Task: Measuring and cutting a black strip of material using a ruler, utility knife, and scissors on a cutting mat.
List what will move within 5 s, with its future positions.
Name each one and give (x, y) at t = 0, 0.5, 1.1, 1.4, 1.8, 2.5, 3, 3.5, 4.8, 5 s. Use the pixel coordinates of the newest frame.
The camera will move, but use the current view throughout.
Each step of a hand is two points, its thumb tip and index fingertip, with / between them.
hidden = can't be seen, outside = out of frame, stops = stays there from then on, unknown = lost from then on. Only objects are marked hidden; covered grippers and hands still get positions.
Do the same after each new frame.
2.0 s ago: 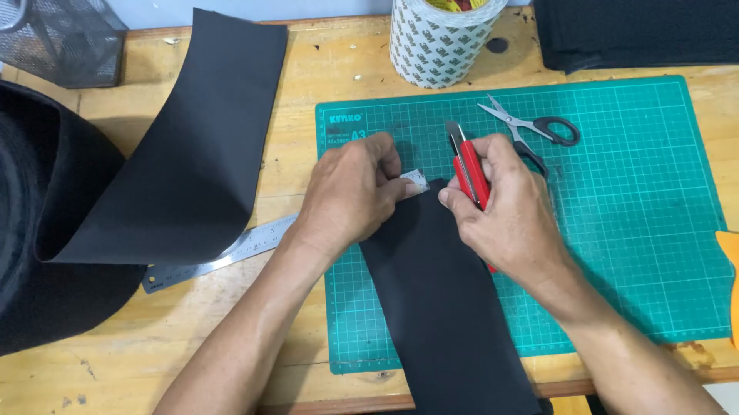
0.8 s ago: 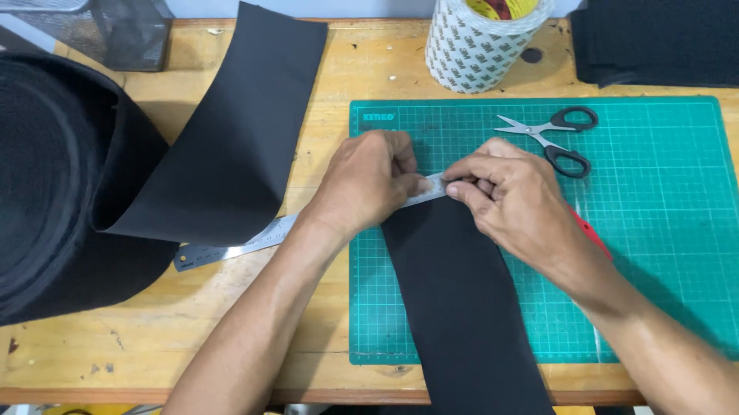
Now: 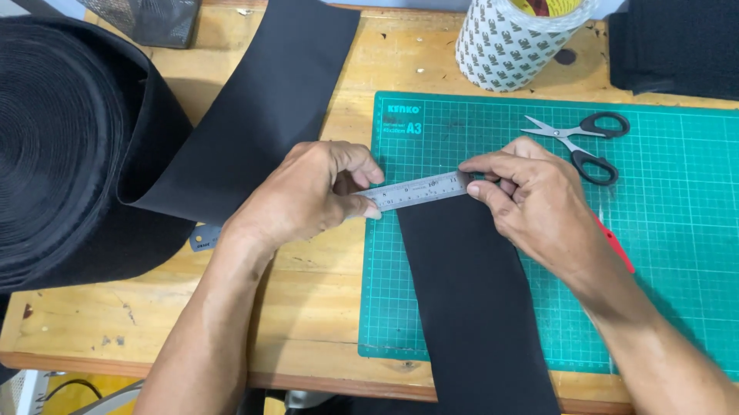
steel ruler: (329, 210) (331, 210) (332, 209) (335, 209) (332, 208) (334, 208) (331, 210) (332, 209) (345, 193) (344, 197)
short black strip of material: (477, 304) (477, 304) (477, 304) (477, 304) (477, 304) (477, 304) (477, 304) (477, 304) (410, 241) (403, 249)
left hand: (380, 216)/(381, 191) (375, 211)/(382, 194) (375, 211)/(382, 198) (377, 212)/(385, 200) (377, 214)/(384, 199) (374, 209)/(383, 198) (376, 214)/(380, 201) (375, 213)/(377, 192) (379, 168)/(369, 168) (378, 169)/(366, 172)
right hand: (472, 184)/(462, 169) (473, 184)/(465, 167) (479, 179)/(467, 165) (481, 178)/(465, 165) (478, 175)/(469, 160) (486, 176)/(468, 180) (469, 182)/(465, 182) (472, 182)/(476, 173) (379, 308)/(380, 320) (418, 285)/(381, 268)

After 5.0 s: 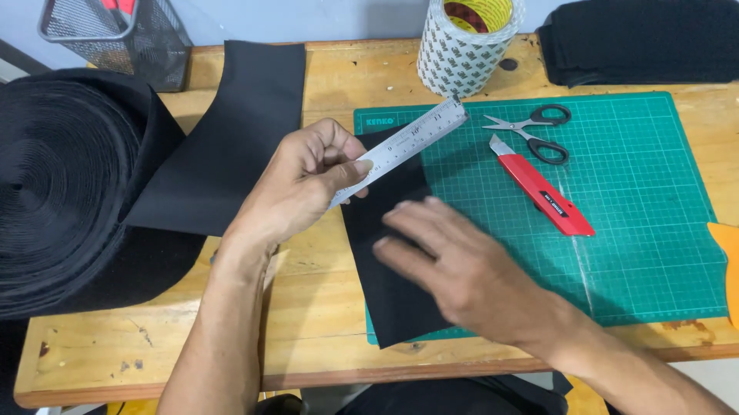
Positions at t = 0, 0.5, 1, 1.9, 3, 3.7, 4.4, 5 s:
steel ruler: (342, 194) (345, 167) (327, 166) (339, 152) (347, 147) (372, 204) (363, 280) (370, 290)
short black strip of material: (398, 231) (449, 219) (447, 219) (452, 219) (462, 225) (459, 219) (459, 219) (458, 214)
left hand: (368, 166)/(358, 169) (373, 143)/(372, 131) (358, 151)/(357, 145) (377, 133)/(367, 122) (385, 137)/(378, 123) (442, 191)/(444, 157) (438, 282)/(435, 247) (442, 287)/(445, 252)
right hand: (415, 258)/(381, 248) (472, 256)/(485, 190) (447, 149)/(453, 104) (444, 148)/(454, 105) (421, 140)/(421, 144) (487, 120)/(466, 131) (481, 315)/(507, 240) (495, 325)/(493, 250)

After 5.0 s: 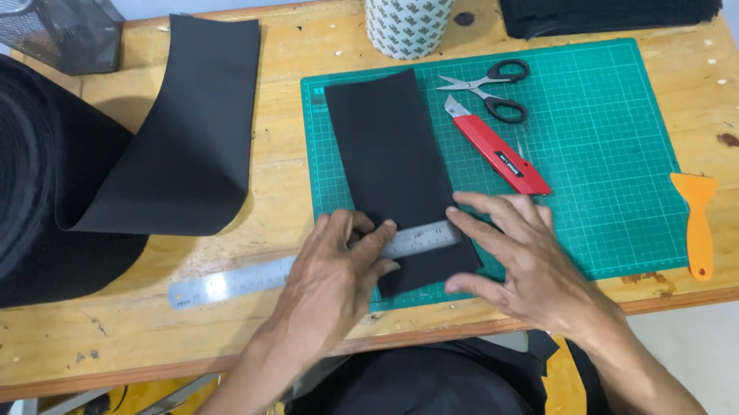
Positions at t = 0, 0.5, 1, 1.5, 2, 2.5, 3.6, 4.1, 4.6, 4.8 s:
steel ruler: (314, 265) (316, 250) (318, 260) (322, 265) (336, 267) (338, 269) (340, 270) (345, 271) stops
short black strip of material: (397, 179) (389, 163) stops
left hand: (390, 257)/(391, 220) (386, 247)/(391, 203) (400, 271)/(384, 233) (392, 272)/(388, 230) (391, 273)/(400, 241) (383, 276)/(393, 246) (379, 274)/(395, 251) stops
right hand: (448, 291)/(442, 215) (467, 224)/(444, 200) (460, 236)/(444, 205) (472, 230)/(443, 206) (473, 227)/(452, 212) (470, 228)/(457, 212) (471, 232)/(457, 218) stops

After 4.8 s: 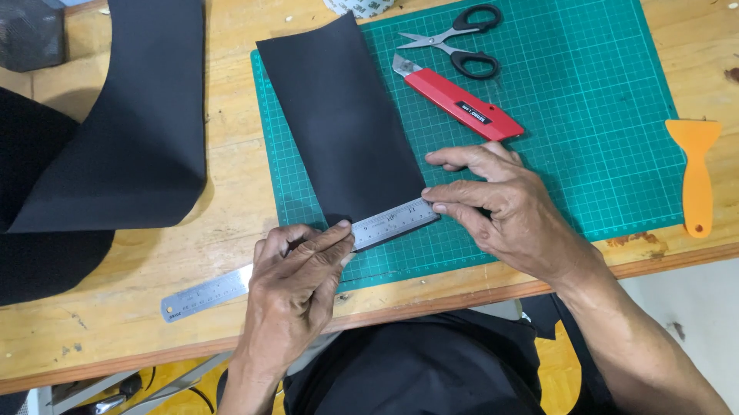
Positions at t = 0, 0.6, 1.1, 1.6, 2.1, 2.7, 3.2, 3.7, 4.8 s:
left hand: (343, 258)/(354, 237) (345, 259)/(355, 238) (340, 259)/(345, 235) (329, 261)/(341, 238) (332, 259)/(342, 236) (335, 262)/(340, 238) (319, 262)/(331, 239) (319, 264)/(332, 237) (338, 254)/(342, 236)

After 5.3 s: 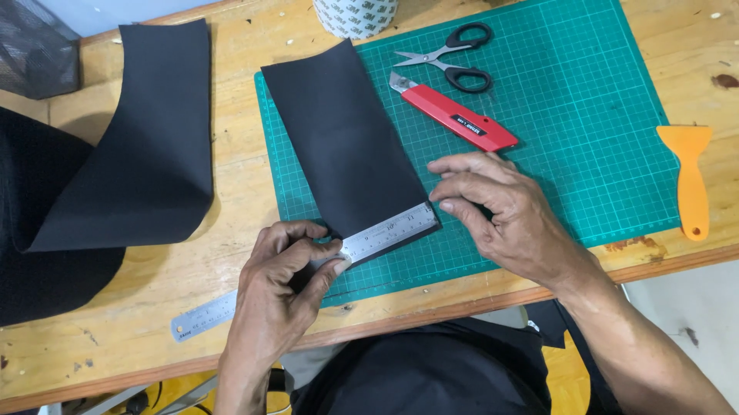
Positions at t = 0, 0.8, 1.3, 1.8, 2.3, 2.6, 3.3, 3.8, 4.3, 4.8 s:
left hand: (340, 265)/(344, 247) (339, 266)/(342, 244) (329, 274)/(340, 243) (325, 272)/(338, 247) (326, 272)/(340, 244) (328, 272)/(339, 243) (328, 272)/(340, 243) (328, 273)/(341, 244) (351, 236)/(386, 230) (367, 235)/(391, 231)
right hand: (440, 204)/(430, 201) (432, 220)/(420, 211) (434, 218)/(419, 213) (432, 221)/(417, 211) (433, 216)/(421, 203) (433, 219)/(420, 209) (441, 212)/(422, 210) (429, 221)/(421, 211) (426, 220)/(421, 211) (443, 200)/(431, 191)

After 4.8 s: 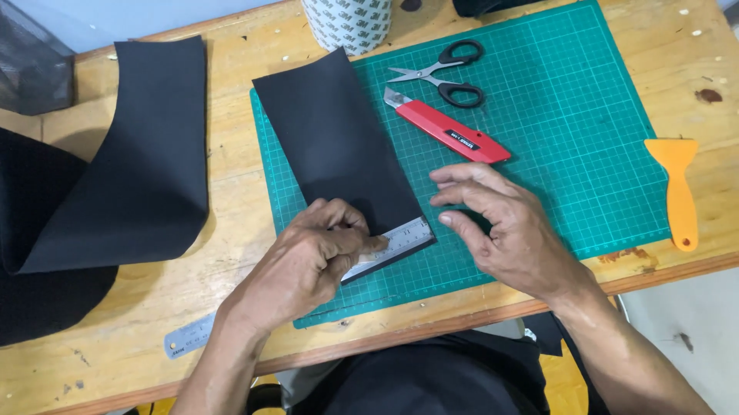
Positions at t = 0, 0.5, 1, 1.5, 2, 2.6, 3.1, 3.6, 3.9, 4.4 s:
red utility knife: (447, 128) (447, 128) (447, 128) (447, 128) (447, 128) (434, 125) (445, 263) (401, 331) stops
left hand: (366, 251)/(390, 247) (365, 253)/(388, 245) (345, 251)/(358, 256) (334, 255)/(353, 260) (339, 262)/(353, 261) (340, 262)/(346, 266) stops
right hand: (441, 216)/(429, 206) (424, 244)/(414, 235) (424, 245)/(412, 237) (423, 244)/(413, 239) (419, 245)/(412, 240) (407, 157)/(408, 121) (409, 259)/(418, 222) (371, 322)/(375, 293) (378, 329)/(381, 295) (373, 326)/(379, 299)

